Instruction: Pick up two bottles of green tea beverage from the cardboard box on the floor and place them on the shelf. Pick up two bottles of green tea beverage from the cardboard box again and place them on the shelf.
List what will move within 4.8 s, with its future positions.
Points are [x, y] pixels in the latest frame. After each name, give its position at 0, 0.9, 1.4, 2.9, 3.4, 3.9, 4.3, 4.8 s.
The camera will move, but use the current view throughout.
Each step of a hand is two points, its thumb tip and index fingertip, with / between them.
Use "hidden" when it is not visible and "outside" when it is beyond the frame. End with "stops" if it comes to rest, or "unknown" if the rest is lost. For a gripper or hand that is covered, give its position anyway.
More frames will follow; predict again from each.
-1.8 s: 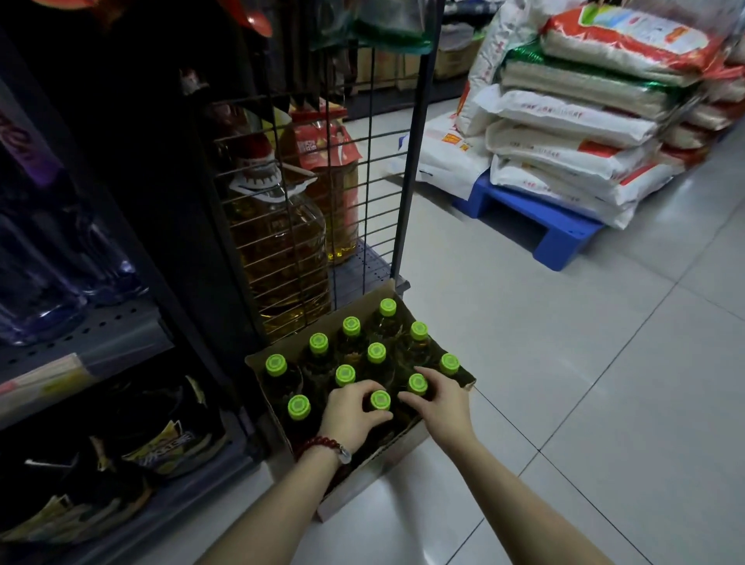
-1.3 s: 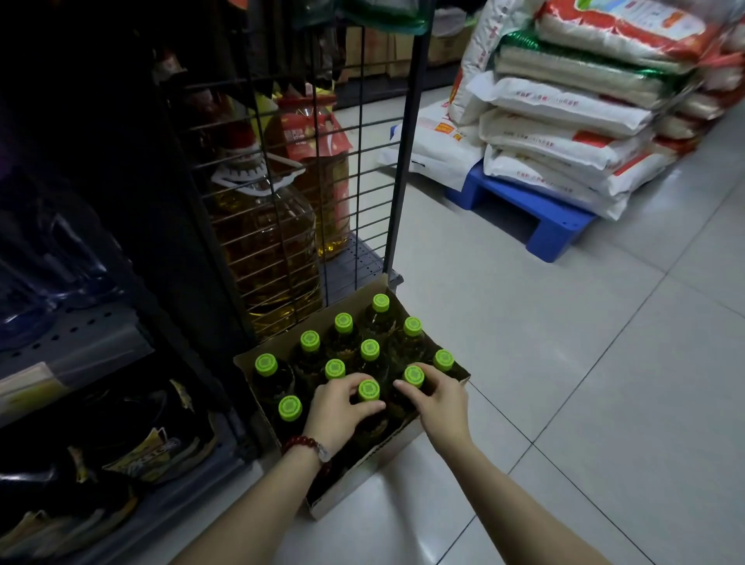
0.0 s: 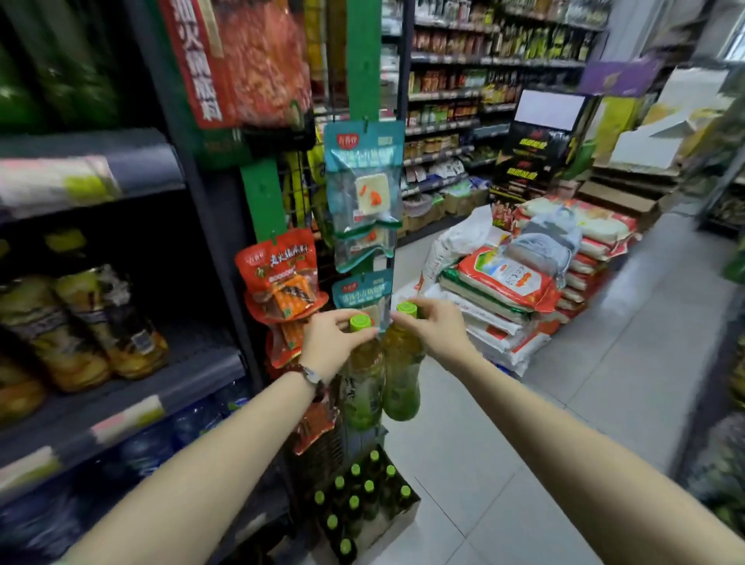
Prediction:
green tea bottle: [362, 377] outside hidden outside outside outside outside outside
green tea bottle: [403, 363] [166, 179] outside outside outside outside outside outside
left hand: [379, 329]/[369, 315] outside unknown
right hand: [389, 310]/[393, 318] outside unknown

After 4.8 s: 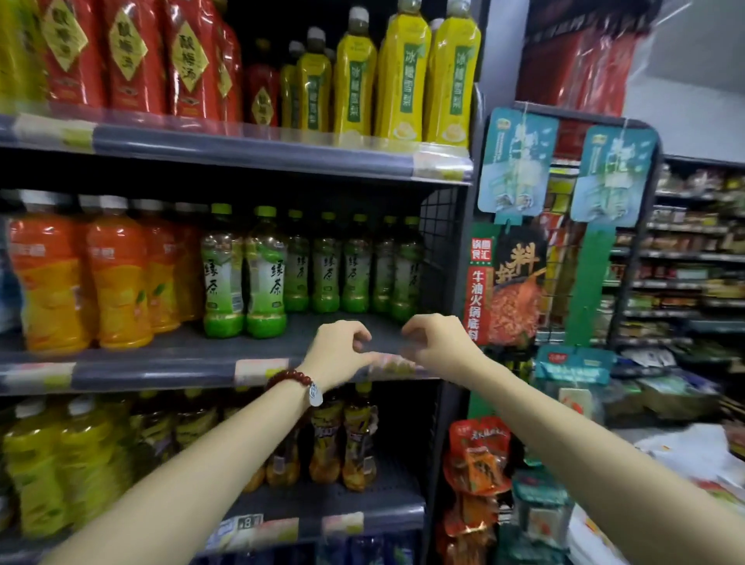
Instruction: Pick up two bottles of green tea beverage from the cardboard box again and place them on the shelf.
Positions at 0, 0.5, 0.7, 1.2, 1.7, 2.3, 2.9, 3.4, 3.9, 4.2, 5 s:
green tea bottle: hidden hidden hidden outside outside outside outside outside outside outside [536, 556]
left hand: [379, 351]/[370, 337] [508, 468]/[501, 452] [539, 529]/[527, 512] outside outside outside outside outside outside outside [563, 520]/[546, 495]
right hand: [403, 348]/[401, 332] [569, 478]/[577, 463] [595, 547]/[603, 535] outside outside outside outside outside outside outside [595, 526]/[598, 531]

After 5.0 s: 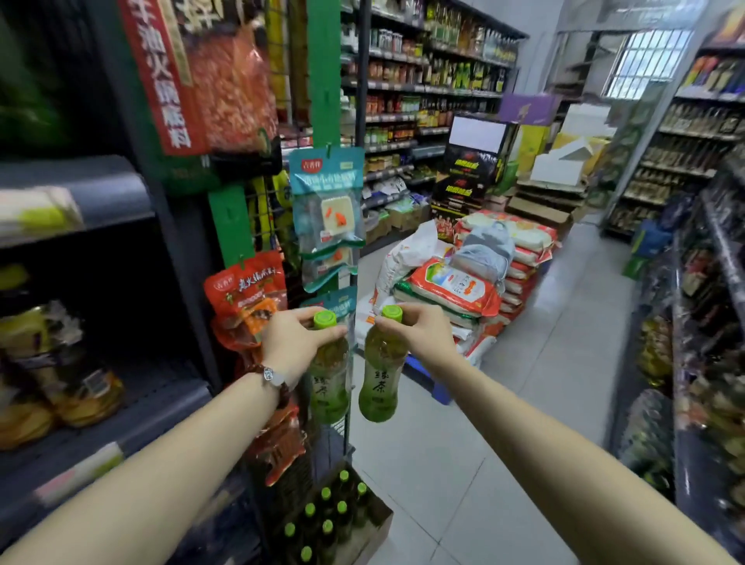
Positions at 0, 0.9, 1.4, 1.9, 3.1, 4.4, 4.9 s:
green tea bottle: [328, 370] outside outside hidden outside outside outside
green tea bottle: [383, 366] [122, 238] outside outside outside outside outside
left hand: [348, 326]/[331, 312] outside unknown
right hand: [374, 317]/[377, 320] [29, 60]/[62, 92] unknown

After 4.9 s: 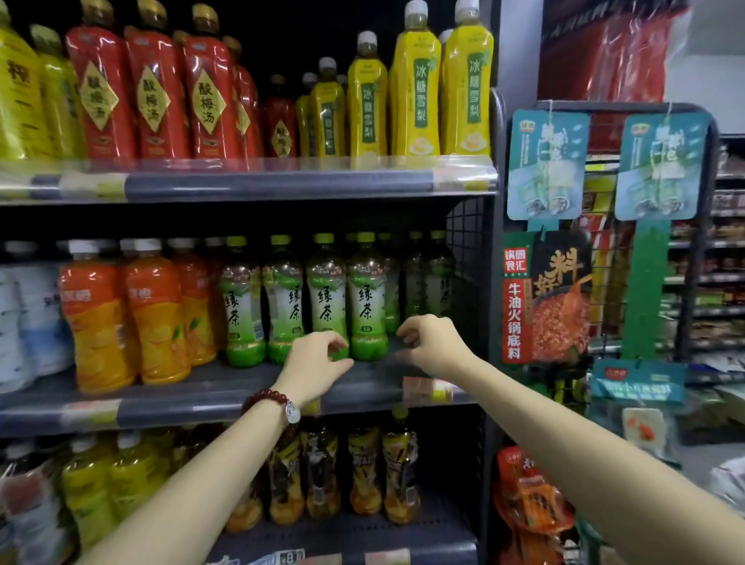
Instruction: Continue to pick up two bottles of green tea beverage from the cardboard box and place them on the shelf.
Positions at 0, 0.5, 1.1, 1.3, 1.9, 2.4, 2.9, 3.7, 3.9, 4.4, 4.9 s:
left hand: [353, 356]/[348, 340] [492, 422]/[486, 407] outside outside outside outside outside outside outside outside outside
right hand: [397, 351]/[398, 333] [530, 408]/[528, 386] outside outside outside outside outside outside outside outside outside

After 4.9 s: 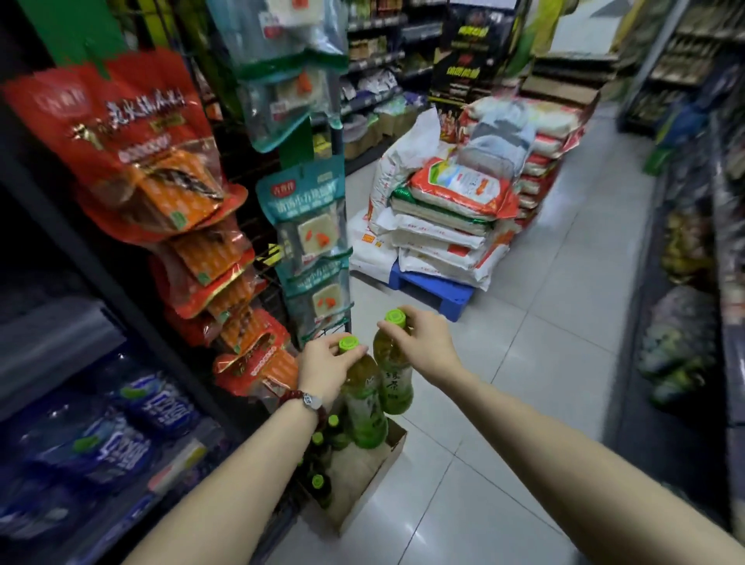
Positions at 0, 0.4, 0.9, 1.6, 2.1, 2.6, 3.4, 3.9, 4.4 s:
green tea bottle: [363, 395] [369, 382] [56, 293] hidden hidden hidden hidden hidden hidden
green tea bottle: [393, 363] [416, 341] [254, 181] hidden hidden hidden hidden hidden hidden
left hand: [367, 346]/[355, 336] [378, 311]/[358, 296] [186, 64]/[179, 75] unknown
right hand: [379, 319]/[389, 330] [394, 276]/[406, 287] outside/[291, 79] unknown

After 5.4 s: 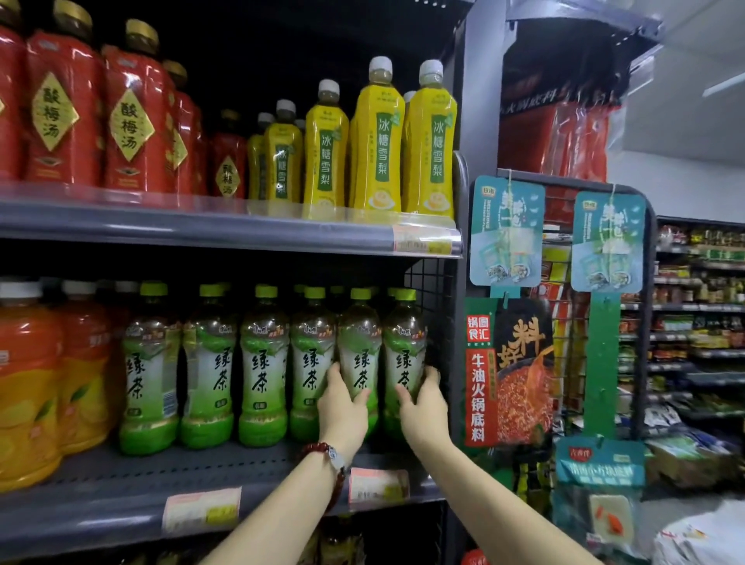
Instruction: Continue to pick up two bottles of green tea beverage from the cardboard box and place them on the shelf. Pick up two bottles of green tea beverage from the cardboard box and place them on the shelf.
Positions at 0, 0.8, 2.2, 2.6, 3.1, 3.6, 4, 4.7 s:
green tea bottle: [360, 361] [357, 362] [377, 384] [377, 384] hidden hidden hidden hidden
green tea bottle: [404, 359] [401, 358] [398, 373] hidden hidden hidden hidden hidden
left hand: [365, 387]/[335, 359] [360, 395]/[333, 359] [426, 561]/[423, 527] outside outside outside outside outside
right hand: [400, 383]/[426, 362] [399, 387]/[424, 364] outside/[493, 515] outside outside outside outside outside

